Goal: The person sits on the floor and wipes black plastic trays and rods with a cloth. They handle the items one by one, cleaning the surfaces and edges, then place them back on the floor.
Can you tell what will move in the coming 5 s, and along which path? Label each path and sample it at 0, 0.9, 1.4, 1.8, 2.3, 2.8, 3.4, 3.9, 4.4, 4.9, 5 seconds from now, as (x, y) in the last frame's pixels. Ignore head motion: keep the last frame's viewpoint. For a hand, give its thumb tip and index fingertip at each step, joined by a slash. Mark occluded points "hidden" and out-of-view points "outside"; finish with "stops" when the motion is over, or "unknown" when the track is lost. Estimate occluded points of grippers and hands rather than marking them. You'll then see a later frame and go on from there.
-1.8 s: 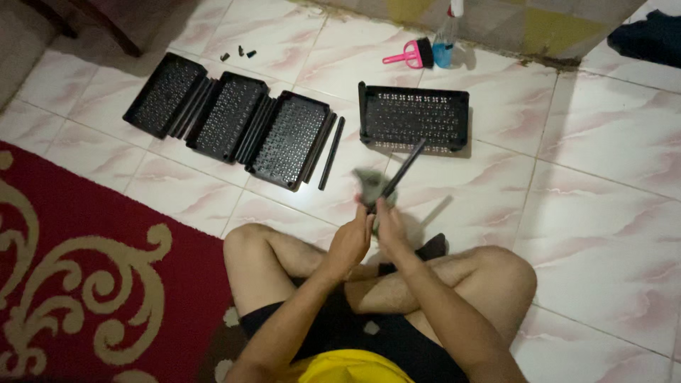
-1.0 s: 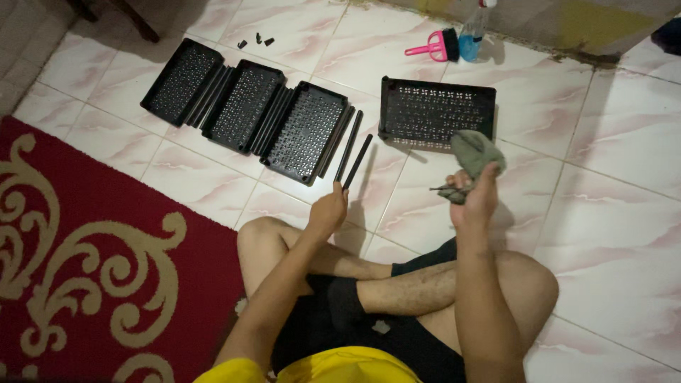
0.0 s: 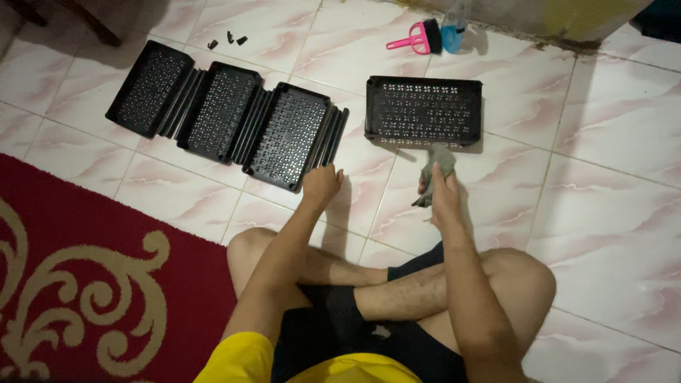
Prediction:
green cloth: (436, 170) (512, 188) (510, 200) stops
black plastic rod: (370, 106) (374, 98) (373, 174) (371, 182) (374, 180) (373, 183) (372, 189) (371, 179) (369, 184) (371, 185) (367, 189)
black perforated plastic tray: (424, 111) (432, 109) (432, 170) (429, 172) (430, 174) (430, 173) (430, 174) (427, 171) (427, 175) stops
left hand: (343, 172)/(330, 175) (372, 90)/(370, 85) (366, 172)/(366, 165) (386, 175)/(380, 186) (382, 161)/(376, 180) (388, 173)/(381, 186) (389, 179)/(381, 191) (379, 162)/(369, 181) (383, 189)/(374, 195) (380, 170)/(378, 184) (386, 188)/(375, 197)
right hand: (437, 164)/(430, 161) (466, 179)/(483, 157) (417, 196)/(428, 163) stops

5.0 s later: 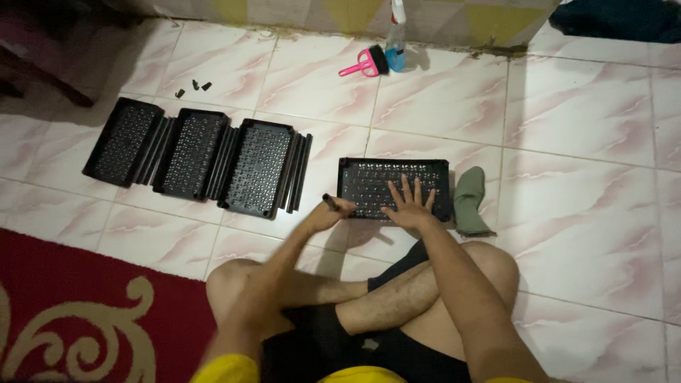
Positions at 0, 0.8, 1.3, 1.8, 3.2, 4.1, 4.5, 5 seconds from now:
black plastic rod: (334, 205) (335, 197) (329, 192) (327, 190) (331, 194) stops
left hand: (354, 203)/(346, 214) (353, 197)/(343, 207) (344, 182)/(344, 193) (341, 190)/(329, 202) (335, 181)/(339, 194) (343, 190)/(333, 202) (333, 182)/(339, 197) (337, 183)/(340, 200)

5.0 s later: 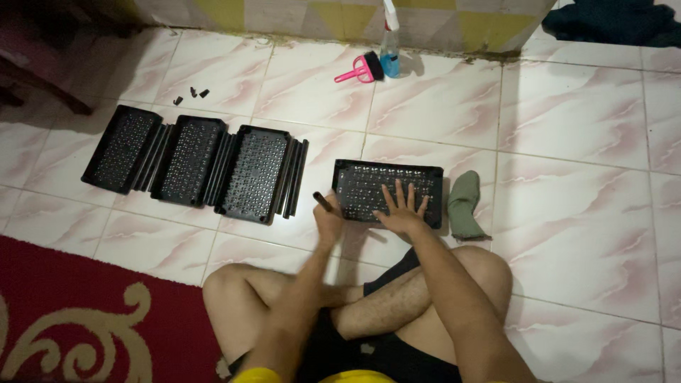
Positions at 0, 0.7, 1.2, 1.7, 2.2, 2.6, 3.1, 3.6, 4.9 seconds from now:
green cloth: (465, 205) (465, 205) (465, 205) (465, 205) (465, 205) (465, 205) (455, 199) (348, 177) (330, 232)
black plastic rod: (326, 204) (318, 198) (322, 209) (319, 170) (312, 204) (323, 211) (315, 200) (310, 197) (353, 211)
black perforated plastic tray: (387, 194) (386, 194) (384, 195) (384, 193) (386, 165) (391, 132) (389, 139) stops
left hand: (336, 192)/(338, 209) (331, 183)/(331, 203) (341, 205)/(332, 219) (338, 171)/(344, 187) (311, 225)/(318, 219) (318, 237)/(328, 232) (320, 233)/(324, 220) (313, 238)/(320, 229) (339, 259)/(333, 256)
right hand: (375, 213)/(386, 187) (373, 214)/(385, 188) (372, 215)/(383, 189) (371, 215)/(383, 188) (372, 182)/(386, 158) (380, 152)/(392, 129) (440, 207)/(451, 207) (361, 206)/(358, 191) (342, 228)/(335, 221)

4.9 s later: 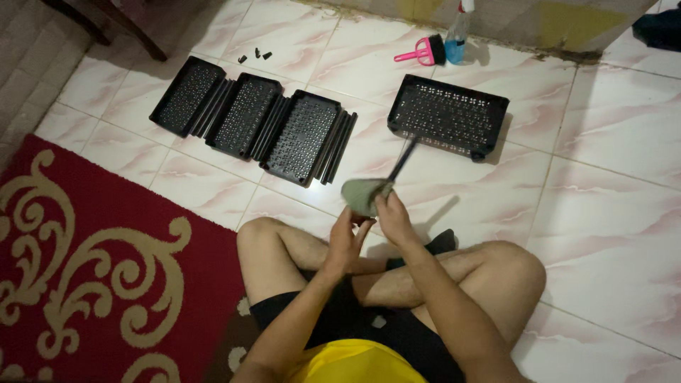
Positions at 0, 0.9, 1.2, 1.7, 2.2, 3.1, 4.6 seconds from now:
green cloth: (365, 195) (360, 179) (342, 213) (370, 179) (403, 160) (358, 191) (467, 125)
black plastic rod: (392, 179) (372, 195) (373, 182) (388, 183) (393, 196) (386, 181) (381, 198)
left hand: (370, 221)/(365, 217) (355, 242)/(357, 240) (353, 232)/(356, 232) (359, 234)/(362, 235) (362, 232)/(362, 231) (360, 223)/(363, 223) (341, 236)/(341, 232)
right hand: (377, 195)/(371, 187) (376, 167)/(369, 163) (358, 201)/(354, 196) (395, 170)/(385, 170) (425, 164)/(415, 160) (400, 175)/(389, 168) (484, 142)/(479, 126)

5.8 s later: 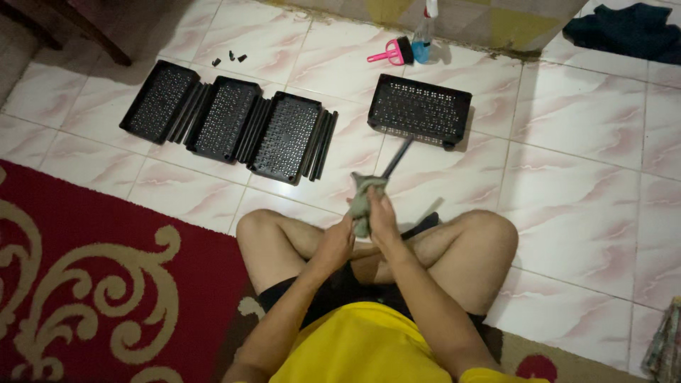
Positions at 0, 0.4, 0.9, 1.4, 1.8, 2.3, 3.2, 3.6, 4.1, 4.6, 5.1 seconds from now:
green cloth: (365, 200) (450, 133) (366, 205) (365, 204) (418, 165) (340, 197) (429, 147) (419, 149) (357, 196) (349, 185) (381, 189)
black plastic rod: (384, 177) (332, 195) (372, 200) (361, 193) (386, 196) (378, 194) (384, 192) (383, 195) (377, 181) (352, 169) (362, 194)
left hand: (356, 229)/(354, 224) (300, 222)/(300, 222) (325, 216)/(321, 212) (348, 225)/(347, 210) (343, 229)/(341, 227) (334, 203)/(332, 202) (354, 227)/(352, 232) (357, 226)/(356, 236) (355, 219)/(357, 229) (359, 217)/(363, 221) (322, 203)/(313, 201)
right hand: (372, 188)/(362, 187) (456, 127)/(428, 134) (381, 203)/(374, 201) (381, 199)/(374, 195) (438, 153)/(423, 152) (356, 198)/(351, 197) (418, 151)/(404, 155) (411, 160)/(394, 162) (370, 191)/(364, 183) (349, 198)/(347, 203) (398, 187)/(397, 188)

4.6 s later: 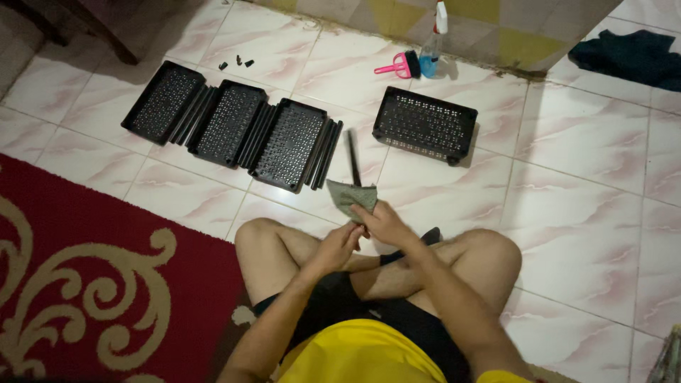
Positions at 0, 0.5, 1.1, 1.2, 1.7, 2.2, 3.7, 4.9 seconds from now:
green cloth: (352, 198) (384, 203) (395, 185) (425, 175) (358, 219) (416, 198) (455, 177) (374, 226)
black plastic rod: (355, 182) (365, 207) (387, 200) (384, 205) (376, 215) (361, 188) (344, 188) (379, 225)
left hand: (360, 230)/(364, 235) (324, 214)/(315, 212) (359, 232)/(358, 232) (349, 234)/(346, 232) (344, 216)/(339, 224) (332, 215)/(330, 209) (311, 218)/(313, 216) (338, 232)/(340, 228)
right hand: (352, 211)/(349, 215) (400, 202)/(400, 203) (406, 182)/(394, 180) (447, 167)/(434, 163) (373, 224)/(362, 213) (421, 197)/(413, 185) (446, 176)/(442, 173) (384, 225)/(379, 222)

